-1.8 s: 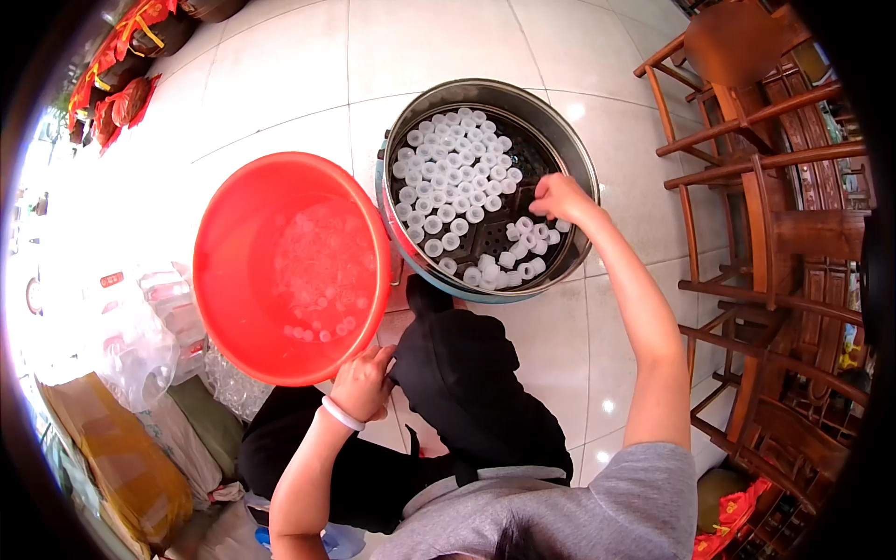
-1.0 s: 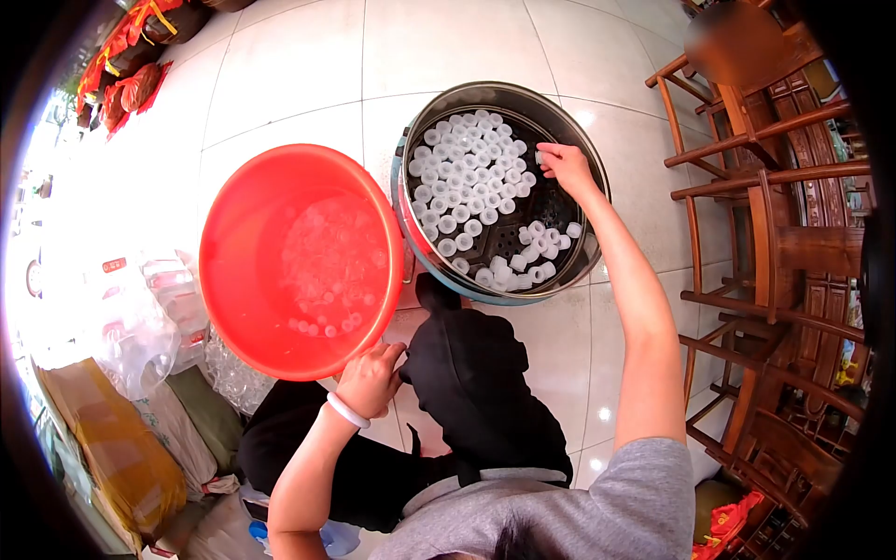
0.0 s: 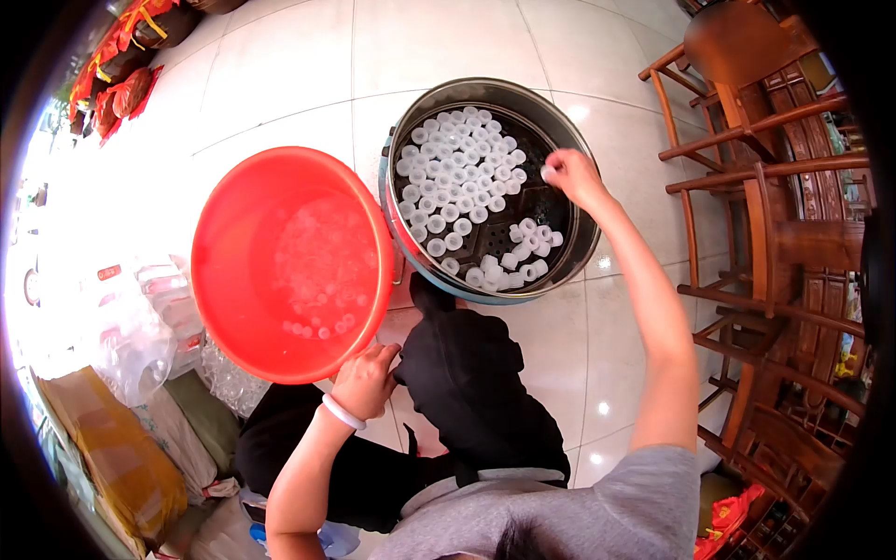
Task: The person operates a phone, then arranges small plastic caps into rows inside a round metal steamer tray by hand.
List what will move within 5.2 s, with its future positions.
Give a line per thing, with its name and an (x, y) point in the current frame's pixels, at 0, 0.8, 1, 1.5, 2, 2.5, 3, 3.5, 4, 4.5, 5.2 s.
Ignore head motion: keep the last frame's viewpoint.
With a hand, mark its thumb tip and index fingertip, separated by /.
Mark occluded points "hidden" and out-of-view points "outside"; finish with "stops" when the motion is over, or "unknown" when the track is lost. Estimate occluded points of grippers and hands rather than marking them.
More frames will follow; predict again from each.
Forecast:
small translucent plastic cap: (549, 172) (523, 134) (507, 131) stops
small translucent plastic cap: hidden hidden (527, 226) (526, 231) (535, 156) (520, 139) stops
small translucent plastic cap: hidden hidden hidden (515, 214) (515, 214) (515, 214) (518, 216) (550, 156) (550, 156) (550, 156) (542, 157)
right hand: (548, 177)/(550, 170) (520, 134)/(524, 127) (523, 204)/(534, 194) (525, 233)/(530, 221) (532, 160)/(535, 154) (526, 143)/(530, 135) (518, 226)/(524, 211) (439, 157)/(444, 145) (407, 184)/(406, 170) (431, 177)/(429, 164) (541, 160)/(543, 152)

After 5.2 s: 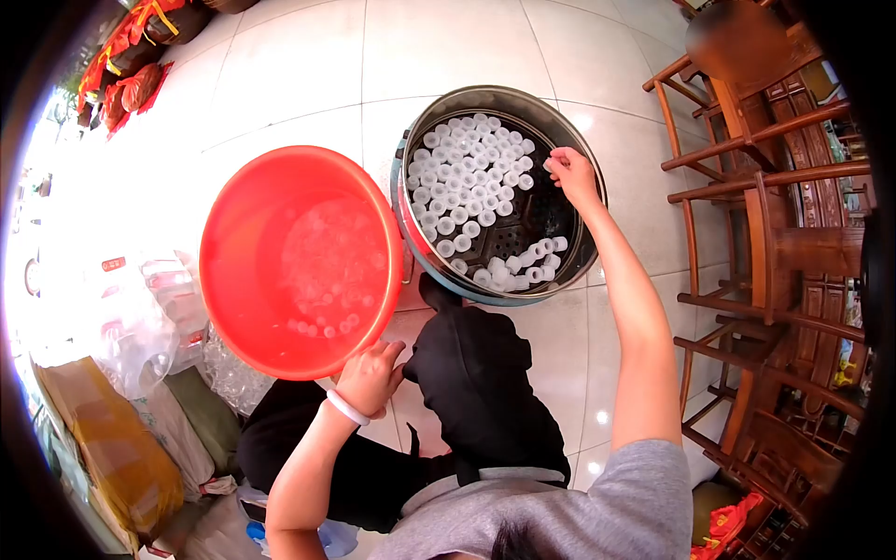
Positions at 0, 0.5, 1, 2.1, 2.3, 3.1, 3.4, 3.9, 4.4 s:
small translucent plastic cap: (549, 164) (558, 151) (521, 132) (528, 146) (524, 145) (524, 145) hidden hidden hidden
small translucent plastic cap: hidden hidden hidden hidden hidden (552, 172) (536, 156) (530, 152) (530, 152)
small translucent plastic cap: hidden hidden hidden hidden hidden (538, 240) (538, 240) (538, 240) (552, 176)
right hand: (547, 166)/(550, 159) (547, 148)/(550, 143) (515, 124)/(526, 117) (532, 137)/(529, 138) (539, 158)/(540, 156) (547, 178)/(546, 167) (536, 162)/(541, 151) (537, 193)/(542, 193) (546, 184)/(546, 170)

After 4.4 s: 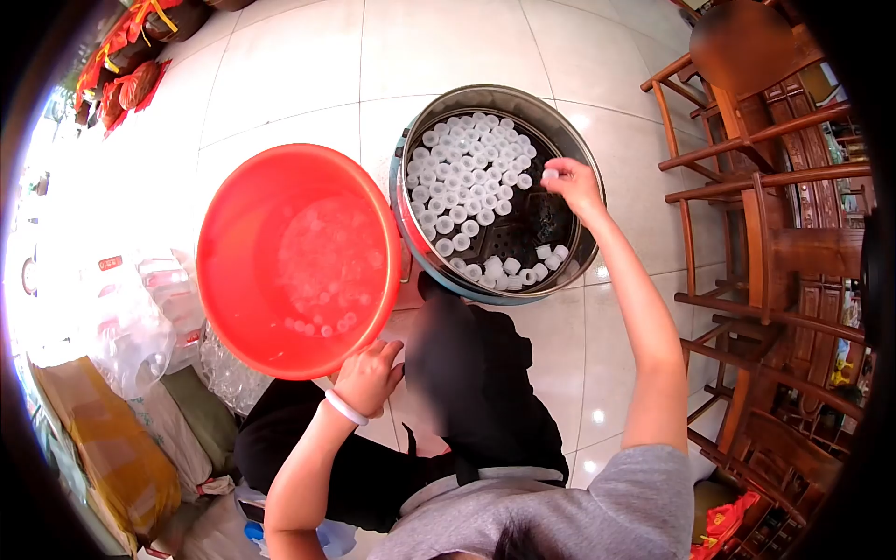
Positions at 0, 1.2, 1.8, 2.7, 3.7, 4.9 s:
small translucent plastic cap: (550, 175) (527, 136) (527, 136) (527, 136) (527, 136) hidden
small translucent plastic cap: (543, 252) (543, 252) (543, 252) (551, 199) hidden hidden
small translucent plastic cap: (560, 252) (560, 252) (560, 252) (560, 252) (558, 255) (548, 156)
right hand: (545, 183)/(545, 169) (545, 145)/(544, 135) (539, 223)/(549, 210) (552, 204)/(555, 190) (565, 269)/(557, 249) (544, 158)/(548, 150)

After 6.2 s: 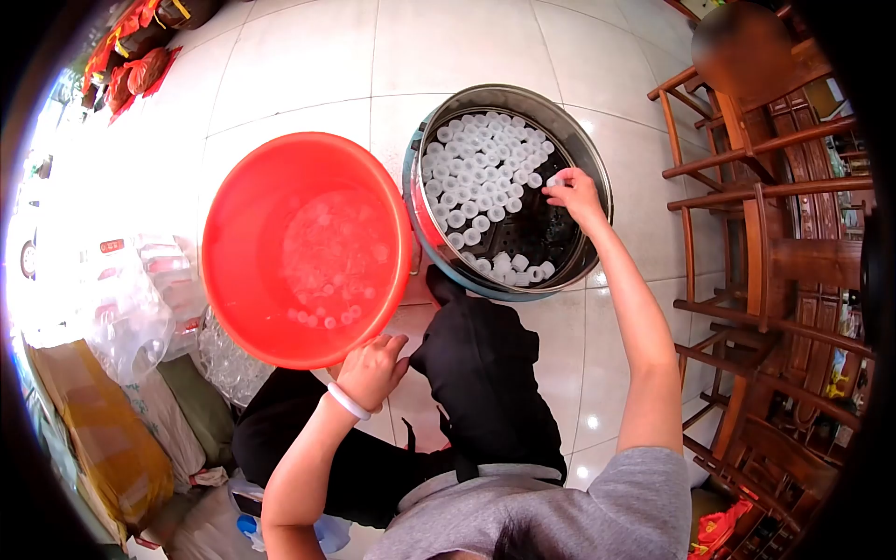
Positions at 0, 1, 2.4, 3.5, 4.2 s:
small translucent plastic cap: (554, 182) (552, 160) (550, 155) hidden hidden
small translucent plastic cap: (519, 262) (519, 262) (519, 262) (535, 220) (541, 192)
right hand: (549, 189)/(552, 180) (551, 165)/(558, 151) (518, 218)/(529, 205) (537, 211)/(537, 217) (541, 194)/(547, 184)

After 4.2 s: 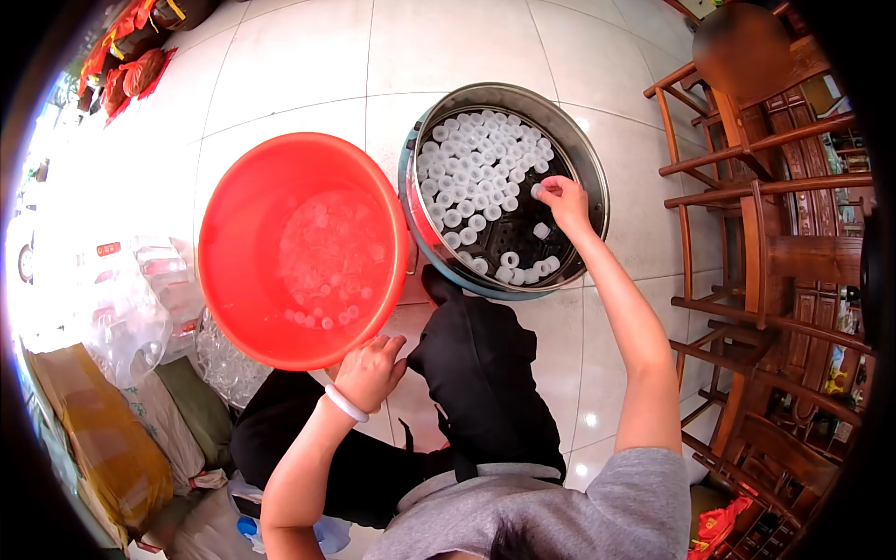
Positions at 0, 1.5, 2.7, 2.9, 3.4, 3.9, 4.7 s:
small translucent plastic cap: (542, 231) (530, 180) stops
small translucent plastic cap: (510, 260) (510, 260) (533, 208) (534, 206) (529, 217) (532, 212) (534, 202)
small translucent plastic cap: (504, 274) (504, 274) (527, 220) (531, 219) (535, 230) (535, 230) (546, 213)
right hand: (537, 192)/(544, 182) (530, 191)/(537, 177) (525, 226)/(529, 200) (531, 219)/(531, 197) (535, 216)/(533, 209) (530, 223)/(534, 206) (542, 200)/(541, 201)

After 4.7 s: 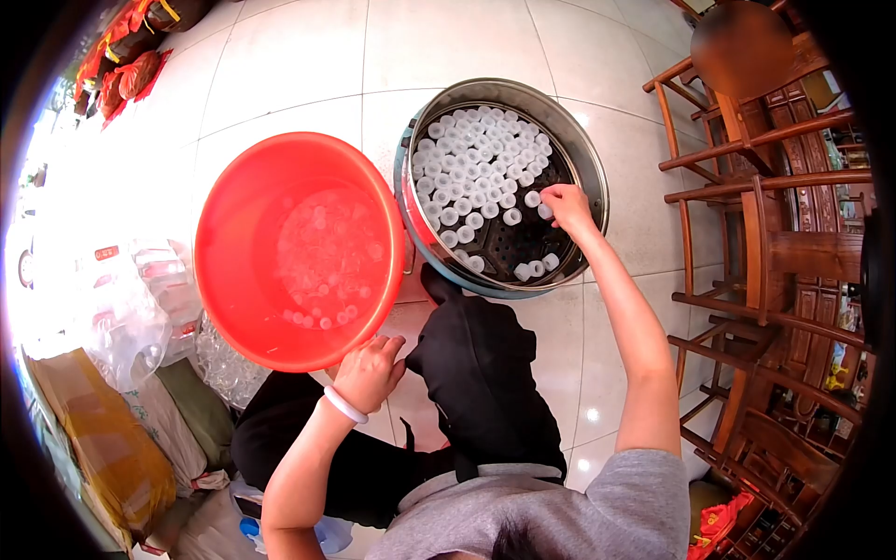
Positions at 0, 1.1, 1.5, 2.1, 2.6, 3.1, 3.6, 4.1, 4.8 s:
small translucent plastic cap: (512, 216) (512, 216) (512, 216) (512, 216) (540, 200) (559, 185) (558, 165) (556, 155) (556, 155)
small translucent plastic cap: (475, 263) (475, 263) (475, 263) (475, 263) (475, 263) (475, 263) (475, 263) (475, 263) (492, 241)
right hand: (541, 196)/(540, 198) (534, 214)/(540, 196) (541, 192)/(539, 186) (531, 194)/(537, 191) (536, 209)/(542, 195) (554, 190)/(559, 178) (554, 167)/(563, 161) (558, 175)/(562, 165) (493, 254)/(497, 238)

